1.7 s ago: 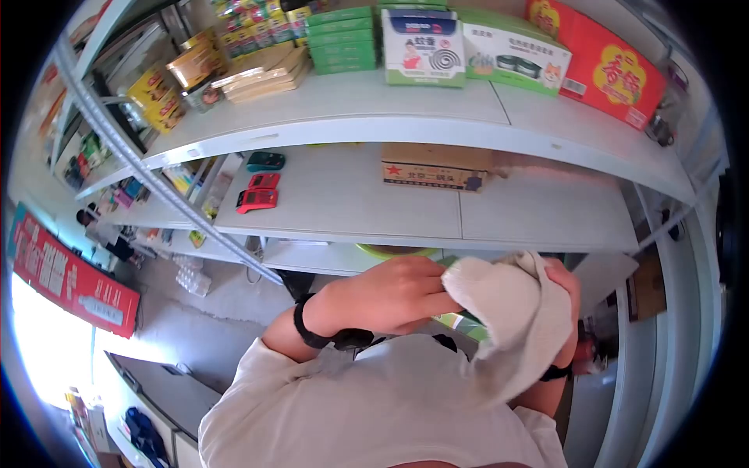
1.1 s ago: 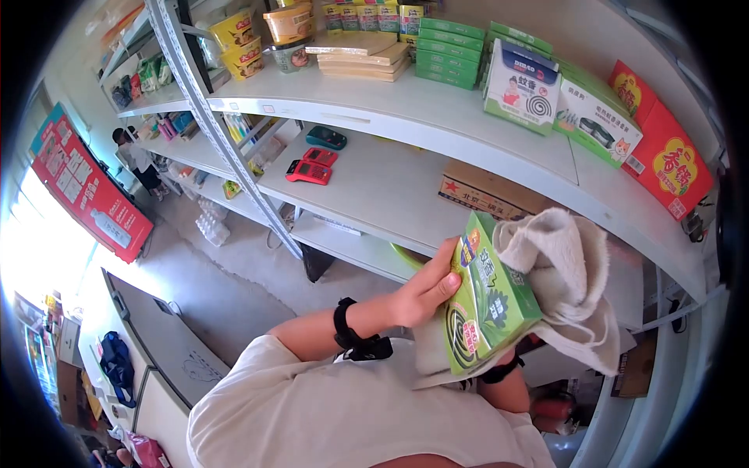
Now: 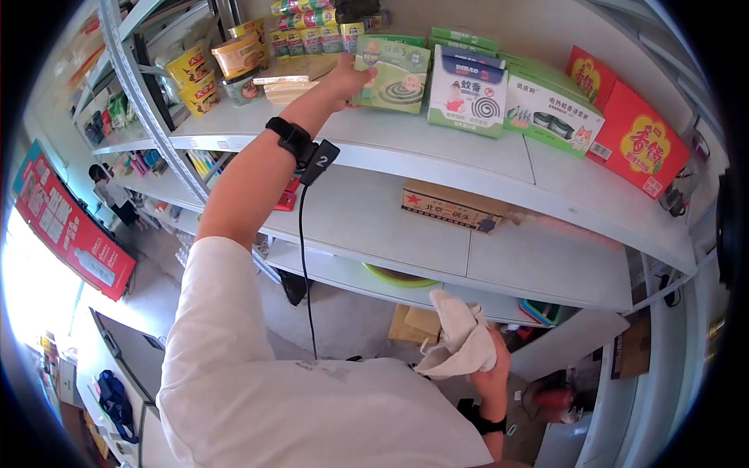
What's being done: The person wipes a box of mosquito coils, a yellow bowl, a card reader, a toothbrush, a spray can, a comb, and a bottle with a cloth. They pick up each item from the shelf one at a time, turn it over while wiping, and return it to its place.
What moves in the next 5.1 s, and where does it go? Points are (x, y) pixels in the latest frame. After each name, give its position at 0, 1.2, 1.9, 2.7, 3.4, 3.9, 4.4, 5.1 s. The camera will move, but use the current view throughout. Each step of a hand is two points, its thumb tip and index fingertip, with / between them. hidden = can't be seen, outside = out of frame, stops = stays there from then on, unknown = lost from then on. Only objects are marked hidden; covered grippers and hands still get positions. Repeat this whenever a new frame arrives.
off-white cloth: (461, 339) (363, 281) (328, 254) (467, 301) (572, 315) (325, 308) (175, 250) (252, 242)
bundle of tan exercise books: (293, 68) (304, 76) (254, 221) (399, 285) (522, 329) (277, 228) (183, 313) (240, 270)
left hand: (377, 71)/(357, 64) (280, 92)/(296, 70) (233, 237)/(219, 199) (382, 333)/(402, 271) (492, 375)/(531, 306) (254, 225)/(266, 216) (191, 244)/(209, 235) (246, 245)/(270, 240)
right hand: (464, 360)/(480, 329) (381, 306)/(381, 267) (325, 227)/(352, 197) (438, 290)/(461, 244) (551, 335)/(566, 306) (337, 292)/(345, 264) (178, 264)/(181, 221) (234, 270)/(257, 230)

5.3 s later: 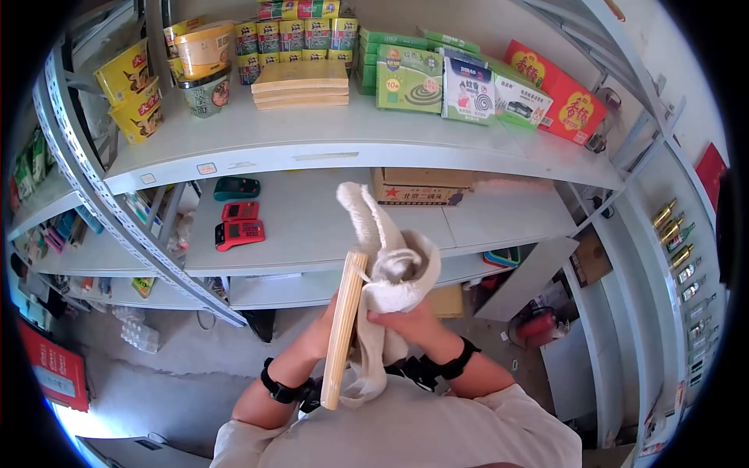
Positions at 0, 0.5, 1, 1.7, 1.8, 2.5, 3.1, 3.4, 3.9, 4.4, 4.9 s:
off-white cloth: (393, 269) (425, 260) (469, 254) (478, 254) (469, 251) (480, 277) (494, 262) (489, 256) (470, 252) (477, 234) (549, 262)
bundle of tan exercise books: (343, 328) (367, 283) (395, 225) (288, 110) (269, 70) (297, 58) (313, 70) stops
yellow lidded noodle bowl: (204, 50) (204, 50) (204, 50) (204, 50) (204, 50) (204, 50) (204, 50) (204, 50) (210, 46) (278, 25) (484, 251)
left hand: (353, 297)/(367, 289) (335, 309)/(357, 292) (395, 284)/(376, 256) (287, 147)/(262, 127) (259, 87)/(242, 71) (282, 52)/(285, 49) (343, 83)/(320, 79) (326, 83)/(318, 82) (230, 37)/(191, 27) (301, 65)/outside (500, 290)/(468, 197)
right hand: (366, 313)/(376, 258) (417, 270)/(434, 240) (462, 272)/(456, 240) (475, 273)/(490, 232) (465, 266)/(478, 233) (478, 272)/(490, 258) (494, 268)/(506, 247) (493, 260)/(501, 241) (468, 255)/(483, 238) (468, 244)/(488, 222) (533, 253)/(537, 221)

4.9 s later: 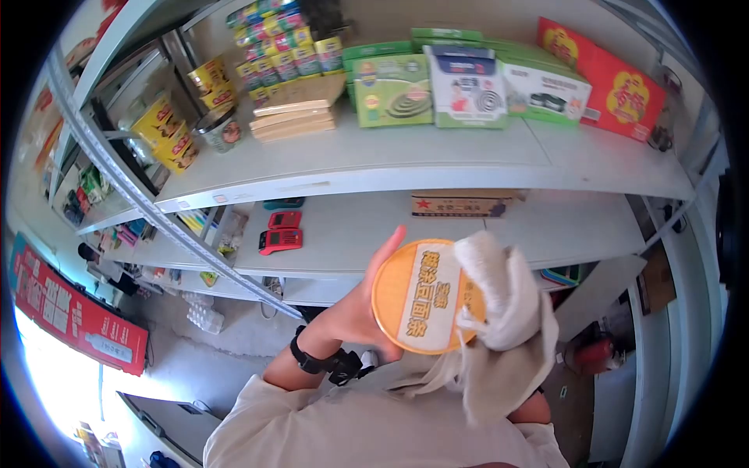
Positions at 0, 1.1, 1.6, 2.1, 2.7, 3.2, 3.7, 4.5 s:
off-white cloth: (506, 328) (403, 352) (210, 321) (258, 349) (362, 333) (503, 331) (482, 330) (368, 300)
yellow lidded noodle bowl: (428, 296) (351, 333) (219, 286) (223, 296) (348, 277) (469, 276) (458, 281) (298, 275)
left hand: (400, 352)/(406, 234) (342, 372)/(340, 329) (222, 325)/(228, 285) (192, 325)/(210, 274) (343, 334)/(363, 279) (462, 319)/(455, 243) (456, 329)/(483, 272) (283, 313)/(238, 258)
right hand: (483, 312)/(503, 268) (380, 363)/(428, 325) (227, 345)/(212, 305) (254, 307)/(259, 289) (371, 362)/(389, 295) (498, 297)/(502, 270) (497, 307)/(502, 267) (346, 267)/(350, 231)

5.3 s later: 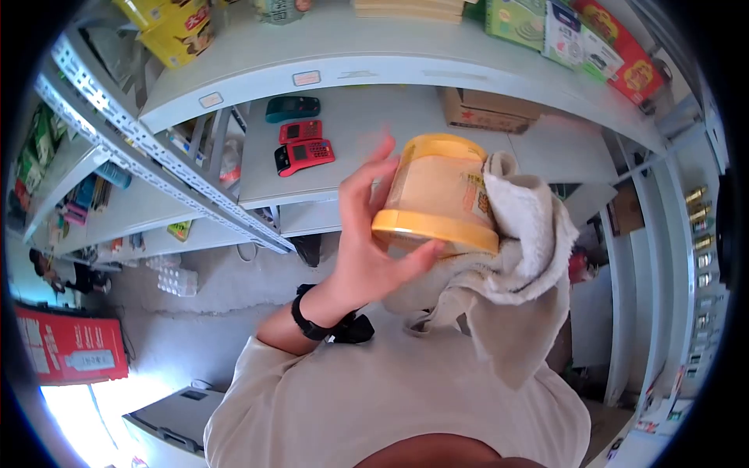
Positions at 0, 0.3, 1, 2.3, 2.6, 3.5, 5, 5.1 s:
off-white cloth: (517, 263) (542, 265) (603, 292) (477, 250) (480, 232) (472, 219) (554, 171) (541, 169)
yellow lidded noodle bowl: (438, 197) (461, 204) (592, 260) (390, 212) (377, 188) (415, 190) outside outside
left hand: (440, 247)/(392, 163) (446, 270)/(420, 164) (580, 292)/(618, 249) (405, 263)/(349, 203) (363, 255)/(321, 157) (410, 237)/(411, 147) outside outside
right hand: (485, 225)/(503, 185) (509, 241)/(542, 196) (598, 274)/(599, 248) (464, 220)/(459, 169) (457, 212)/(462, 161) (469, 210)/(476, 165) (554, 176)/(560, 149) (547, 172)/(550, 150)

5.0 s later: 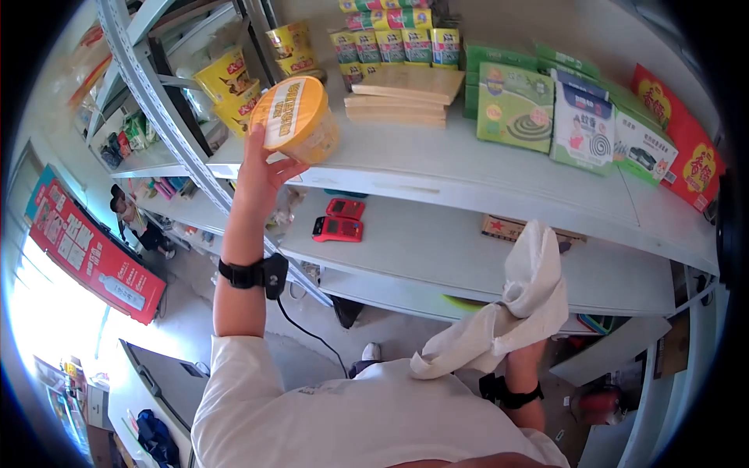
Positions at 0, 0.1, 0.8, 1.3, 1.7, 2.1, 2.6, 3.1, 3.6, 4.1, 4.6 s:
off-white cloth: (517, 304) (508, 299) (497, 276) (498, 278) (509, 293) (520, 314) (487, 302) (415, 279) (372, 290) (376, 336) (425, 395)
yellow lidded noodle bowl: (296, 119) (294, 116) (318, 117) (314, 116) (324, 105) (263, 45) (289, 62) (290, 74) (290, 74) (290, 74) hidden
left hand: (262, 127)/(277, 122) (264, 114)/(275, 115) (280, 93)/(291, 104) (309, 126)/(298, 99) (318, 125)/(303, 89) (264, 59)/(240, 44) (289, 76)/(256, 54) (278, 149)/(283, 133) (277, 162)/(280, 145) stops
right hand: (513, 310)/(538, 279) (510, 304)/(534, 278) (495, 283)/(522, 257) (496, 287)/(522, 263) (505, 302)/(537, 283) (515, 318)/(546, 301) (480, 311)/(516, 288) (408, 291)/(442, 253) (365, 309)/(399, 273) (376, 356)/(403, 323) (425, 411)/(454, 387)

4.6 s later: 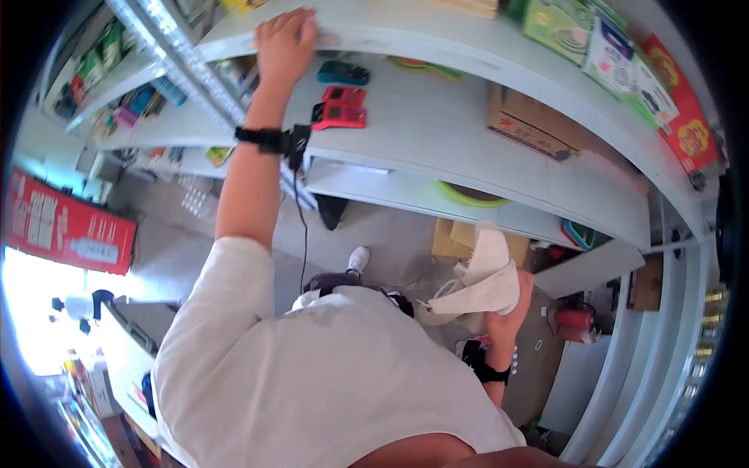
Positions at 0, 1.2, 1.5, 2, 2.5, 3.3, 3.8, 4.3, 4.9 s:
off-white cloth: (482, 278) (237, 192) (214, 215) (219, 228) (235, 218) (259, 154) (291, 121) (293, 128) (330, 164)
red card reader with black top: (338, 116) (338, 116) (338, 116) (336, 116) (335, 117) (283, 142) (318, 154) (345, 157) (377, 169)
left hand: (310, 24)/(313, 13) (240, 192)/(244, 182) (218, 216)/(218, 208) (222, 224)/(223, 218) (237, 214)/(237, 209) (264, 157)/(280, 155) (295, 134)/(326, 141) (321, 156)/(334, 141) (375, 185)/(378, 166)
right hand: (486, 296)/(510, 267) (283, 155)/(288, 124) (339, 137)/(350, 102) (348, 135)/(354, 104) (348, 135)/(357, 108) (279, 170)/(306, 130) (303, 186)/(345, 149) (328, 195)/(365, 149) (374, 211)/(409, 157)

